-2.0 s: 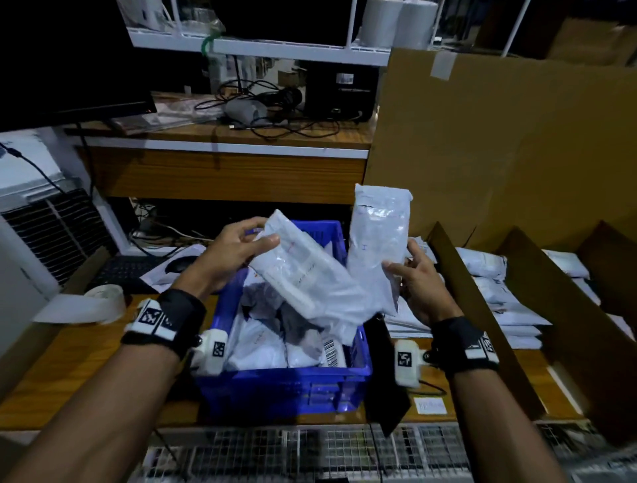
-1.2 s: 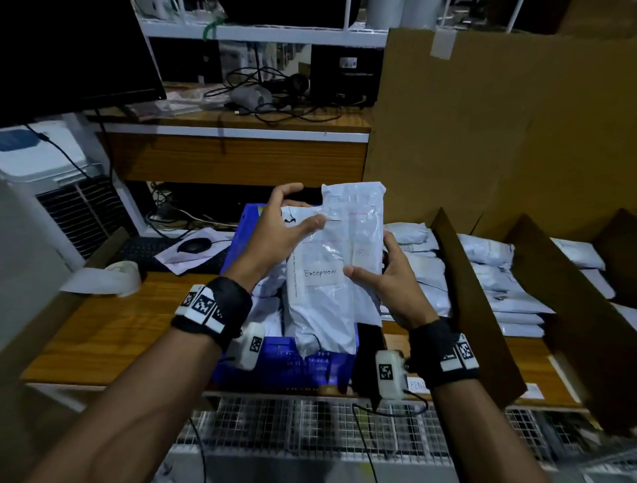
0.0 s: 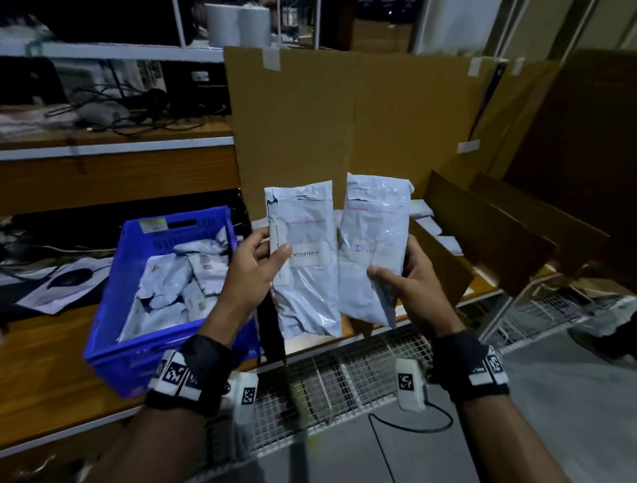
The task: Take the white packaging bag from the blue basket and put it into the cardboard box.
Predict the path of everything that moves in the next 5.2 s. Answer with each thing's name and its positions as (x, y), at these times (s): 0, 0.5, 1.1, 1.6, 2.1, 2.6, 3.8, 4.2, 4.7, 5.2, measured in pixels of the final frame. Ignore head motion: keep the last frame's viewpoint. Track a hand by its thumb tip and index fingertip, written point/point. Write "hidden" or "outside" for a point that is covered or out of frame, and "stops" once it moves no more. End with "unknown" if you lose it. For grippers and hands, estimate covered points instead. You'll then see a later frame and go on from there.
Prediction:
white bag labeled Exception: (304, 259) (438, 260) (480, 224) (534, 186) (547, 159) (490, 179) (460, 211) (471, 204) stops
glossy white bag with blue writing: (373, 249) (506, 255) (534, 230) (586, 201) (601, 184) (570, 185) (527, 187) (546, 174) (566, 190) (513, 239)
left hand: (292, 247)/(290, 228) (423, 242)/(418, 231) (469, 207)/(467, 201) (524, 167)/(528, 171) (539, 161)/(516, 143) (490, 190)/(475, 190) (467, 205)/(453, 209) (496, 179)/(494, 184) (556, 176)/(538, 175) (490, 225)/(480, 225)
right hand: (375, 271)/(386, 235) (515, 273)/(516, 243) (545, 242)/(546, 218) (593, 210)/(597, 194) (607, 188)/(607, 179) (579, 184)/(572, 179) (536, 185)/(529, 181) (555, 172)/(548, 166) (575, 190)/(564, 179) (526, 237)/(510, 230)

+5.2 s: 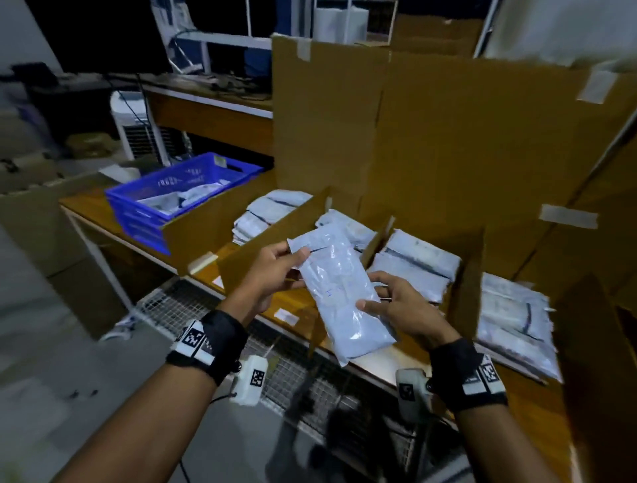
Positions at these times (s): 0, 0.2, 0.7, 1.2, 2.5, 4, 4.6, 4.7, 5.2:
glossy white bag with blue writing: (340, 291) (295, 276) (299, 232) (330, 230) (329, 247) (335, 244) stops
left hand: (304, 249)/(308, 247) (259, 239)/(264, 241) (268, 213)/(266, 207) (282, 218)/(284, 203) (280, 224)/(284, 210) (142, 209)/(149, 206) (181, 190)/(187, 192) (187, 191)/(200, 192) (208, 191)/(212, 195)
right hand: (354, 300)/(354, 284) (305, 282)/(312, 266) (304, 251)/(314, 216) (339, 231)/(336, 222) (303, 256)/(309, 245) (175, 205)/(185, 197) (195, 204)/(212, 188) (195, 205)/(212, 190) (198, 208)/(215, 191)

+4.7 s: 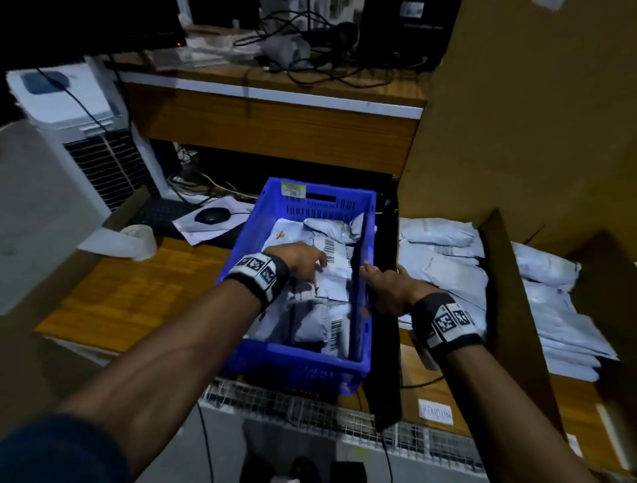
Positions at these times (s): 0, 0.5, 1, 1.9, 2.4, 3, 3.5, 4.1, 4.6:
flat white bag labeled In Progress: (334, 267) (336, 268) (327, 217) (327, 232) (333, 210) (339, 213) (366, 253) (372, 250) (378, 256)
plump white bag labeled Completed: (311, 319) (311, 319) (311, 319) (311, 319) (311, 319) (311, 319) (311, 319) (311, 308) (312, 291)
left hand: (312, 276)/(324, 266) (328, 259)/(328, 259) (313, 195)/(310, 195) (300, 197)/(282, 145) (307, 204)/(305, 209) (310, 224)/(312, 224) (300, 267)/(297, 267) (314, 287)/(307, 272) (322, 289)/(308, 271)
right hand: (365, 310)/(362, 267) (366, 313)/(362, 265) (339, 279)/(361, 259) (356, 236)/(344, 223) (370, 199)/(421, 184) (367, 201)/(360, 203) (392, 244)/(387, 246) (400, 244)/(392, 242) (408, 254)/(400, 246)

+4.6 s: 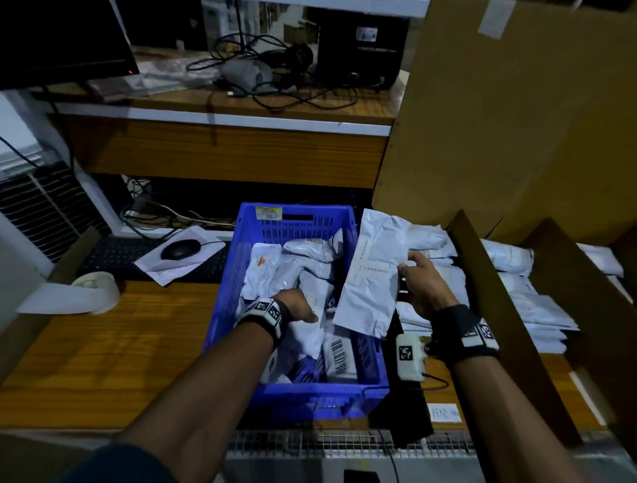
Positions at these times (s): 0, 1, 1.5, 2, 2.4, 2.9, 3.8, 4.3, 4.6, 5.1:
flat white bag labeled In Progress: (373, 273) (349, 236) (363, 204) (368, 196) (369, 202) (369, 211) (409, 205) (395, 210) (414, 242) (491, 307)
plump white bag labeled Completed: (309, 317) (320, 262) (328, 250) (328, 239) (312, 229) (308, 249) (363, 211) (343, 209) (314, 222) (384, 286)
left hand: (319, 313)/(298, 295) (316, 241)/(325, 239) (318, 235)/(313, 214) (319, 218)/(306, 192) (297, 202)/(298, 187) (310, 219)/(309, 197) (319, 211)/(285, 189) (327, 214)/(316, 192) (299, 210)/(301, 189) (366, 266)/(372, 244)
right hand: (404, 267)/(394, 261) (373, 240)/(353, 239) (345, 236)/(358, 213) (349, 231)/(359, 200) (373, 234)/(371, 198) (372, 218)/(369, 200) (405, 221)/(404, 211) (380, 242)/(393, 225) (419, 256)/(426, 240) (497, 330)/(505, 300)

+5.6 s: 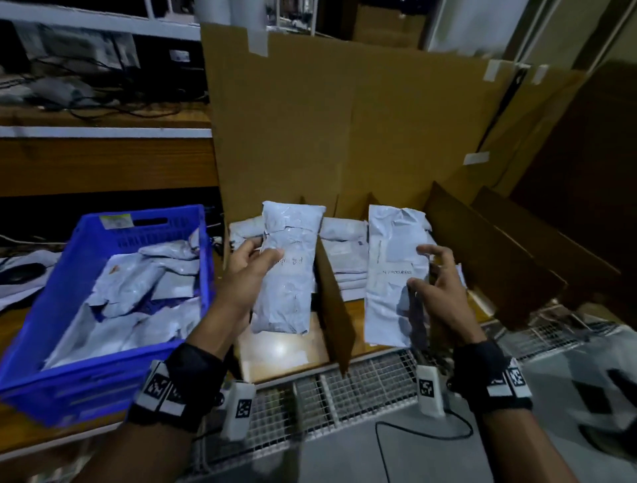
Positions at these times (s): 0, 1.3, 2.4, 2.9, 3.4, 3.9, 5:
flat white bag labeled In Progress: (397, 276) (340, 253) (341, 247) stops
plump white bag labeled Completed: (287, 267) (323, 216) (334, 201) (475, 209) (586, 232) (540, 214) (437, 219)
left hand: (284, 250)/(283, 240) (306, 218)/(295, 220) (311, 207)/(308, 205) (411, 215)/(403, 208) (500, 208)/(491, 212) (486, 203)/(481, 204) (418, 242)/(405, 218)
right hand: (414, 283)/(420, 252) (347, 234)/(345, 230) (341, 232)/(336, 220) (436, 227)/(440, 202) (521, 255)/(526, 216) (491, 252)/(508, 208) (434, 247)/(428, 224)

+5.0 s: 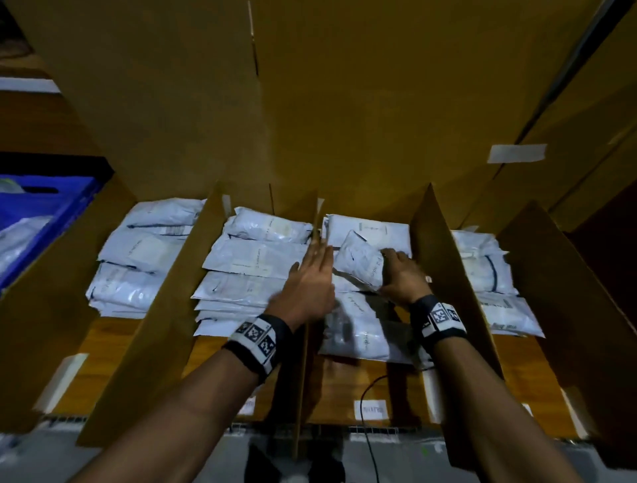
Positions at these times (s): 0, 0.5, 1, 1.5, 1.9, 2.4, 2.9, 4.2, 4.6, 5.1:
smooth white bag with handwritten label: (366, 339) (366, 339) (366, 339) (366, 339) (366, 339) (366, 339) (368, 351) (359, 315) (361, 316) (364, 308)
right hand: (376, 293)/(383, 254) (372, 291)/(376, 253) (373, 279)/(368, 244) (362, 289)/(353, 251) (361, 269)/(363, 232) (357, 262)/(357, 229) (366, 381)/(358, 330) (349, 336)/(341, 294) (343, 337)/(339, 302) (347, 329)/(338, 295)

